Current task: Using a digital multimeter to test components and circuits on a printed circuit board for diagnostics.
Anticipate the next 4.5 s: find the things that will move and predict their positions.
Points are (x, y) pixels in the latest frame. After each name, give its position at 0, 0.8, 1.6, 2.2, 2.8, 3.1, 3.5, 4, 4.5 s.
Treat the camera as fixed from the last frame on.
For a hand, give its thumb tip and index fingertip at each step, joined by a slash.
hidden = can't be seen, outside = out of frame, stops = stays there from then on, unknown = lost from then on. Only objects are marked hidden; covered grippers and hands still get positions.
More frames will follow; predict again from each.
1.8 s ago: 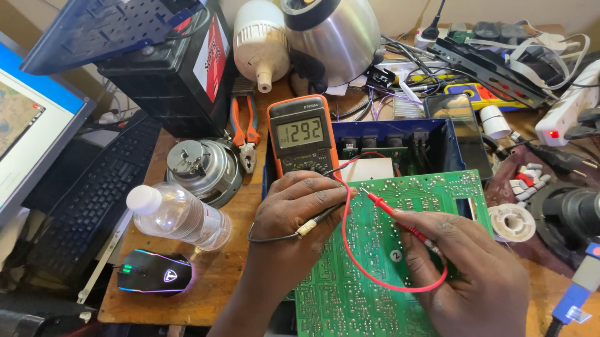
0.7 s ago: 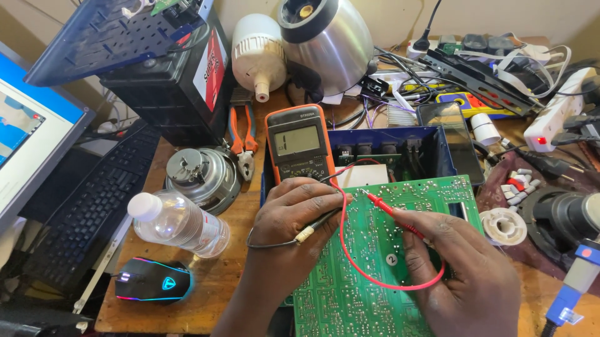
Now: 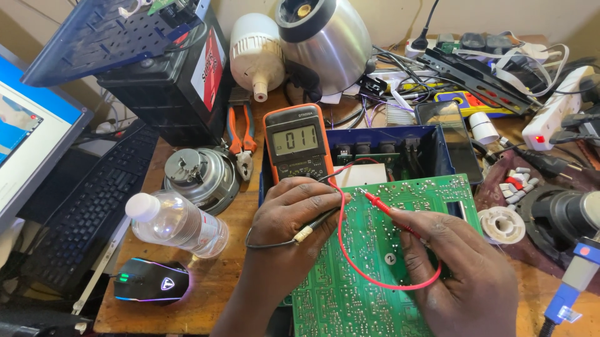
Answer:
large green circuit board: (389, 263) (389, 263) (388, 260) (368, 209) (374, 207) stops
red multimeter probe: (394, 214) (508, 175) (489, 176) (475, 177) (428, 139) (416, 133) (414, 145) (414, 145) (407, 142)
black multimeter probe: (319, 220) (270, 206) (244, 158) (262, 137) (324, 155) (325, 144) (329, 145) (333, 131) (339, 136)
orange digital multimeter: (297, 148) (297, 148) (301, 147) (295, 111) (291, 103) stops
left hand: (344, 212)/(347, 202) (279, 194)/(286, 178) (271, 140)/(274, 107) (279, 92)/(279, 82) (358, 142)/(377, 144) (351, 137)/(366, 133) (343, 145)/(363, 140) (351, 137)/(347, 130) (353, 140)/(360, 127)
right hand: (405, 231)/(394, 215) (474, 218)/(490, 175) (463, 270)/(481, 238) (451, 201)/(462, 174) (431, 136)/(424, 126) (397, 131)/(389, 137) (392, 147)/(390, 140) (397, 145)/(400, 142) (399, 147)/(393, 139)

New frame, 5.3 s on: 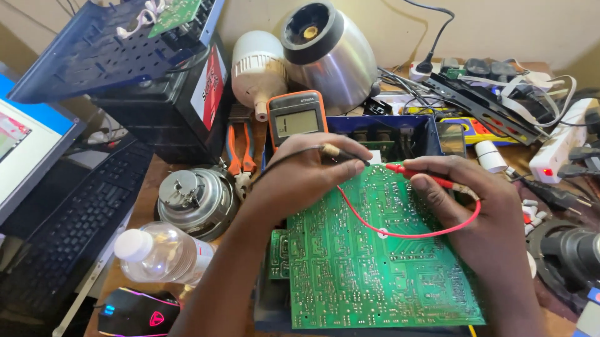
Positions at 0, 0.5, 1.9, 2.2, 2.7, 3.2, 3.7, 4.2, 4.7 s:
red multimeter probe: (425, 177) (423, 178) (421, 179) (418, 179) (419, 178) (421, 179) (420, 178) (477, 174) (462, 166)
black multimeter probe: (349, 155) (339, 154) (341, 156) (348, 162) (348, 163) (346, 161) (346, 161) (345, 160) (321, 139)
left hand: (363, 167)/(372, 162) (356, 164)/(362, 163) (356, 164)/(364, 160) (362, 167)/(367, 163) (360, 167)/(367, 164) (358, 166)/(366, 163) (358, 166)/(366, 163) (358, 167)/(366, 162) (343, 138)/(351, 132)
right hand: (413, 179)/(405, 168) (412, 186)/(402, 173) (412, 185)/(410, 175) (415, 189)/(410, 176) (414, 187)/(410, 176) (414, 186)/(411, 176) (413, 185)/(410, 175) (465, 173)/(472, 163) (438, 169)/(437, 152)

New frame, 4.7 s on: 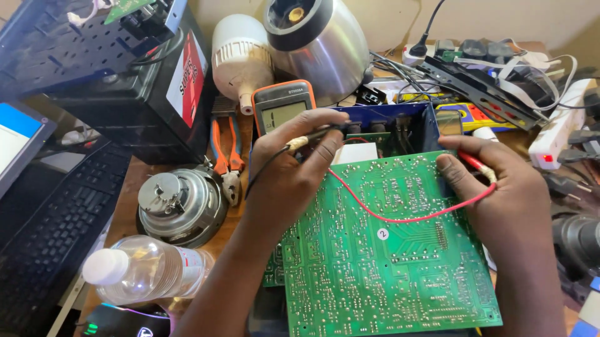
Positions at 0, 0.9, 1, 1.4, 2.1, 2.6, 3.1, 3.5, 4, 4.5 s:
large green circuit board: (384, 242) (401, 225) (402, 226) (405, 235) (578, 118) (452, 116) (375, 136) (369, 137) (376, 147) (367, 141)
red multimeter probe: (469, 159) (541, 148) (522, 161) (375, 197) (381, 243) stops
black multimeter probe: (316, 136) (321, 146) (322, 146) (291, 125) (308, 202) (361, 291) stops
left hand: (339, 134)/(348, 127) (353, 178)/(347, 151) (353, 177)/(347, 150) (308, 113)/(327, 122) (307, 216)/(305, 204) (313, 126)/(373, 124) (295, 153)/(317, 112) (321, 143)/(324, 106) (325, 141)/(332, 108) (326, 146)/(330, 110)
right hand: (442, 163)/(440, 144) (528, 169)/(520, 129) (522, 180)/(507, 140) (505, 252)/(489, 182) outside (503, 216)/(529, 196) (533, 164)/(492, 135) (452, 126)/(451, 76) (452, 120)/(459, 114) (432, 139)/(433, 124)

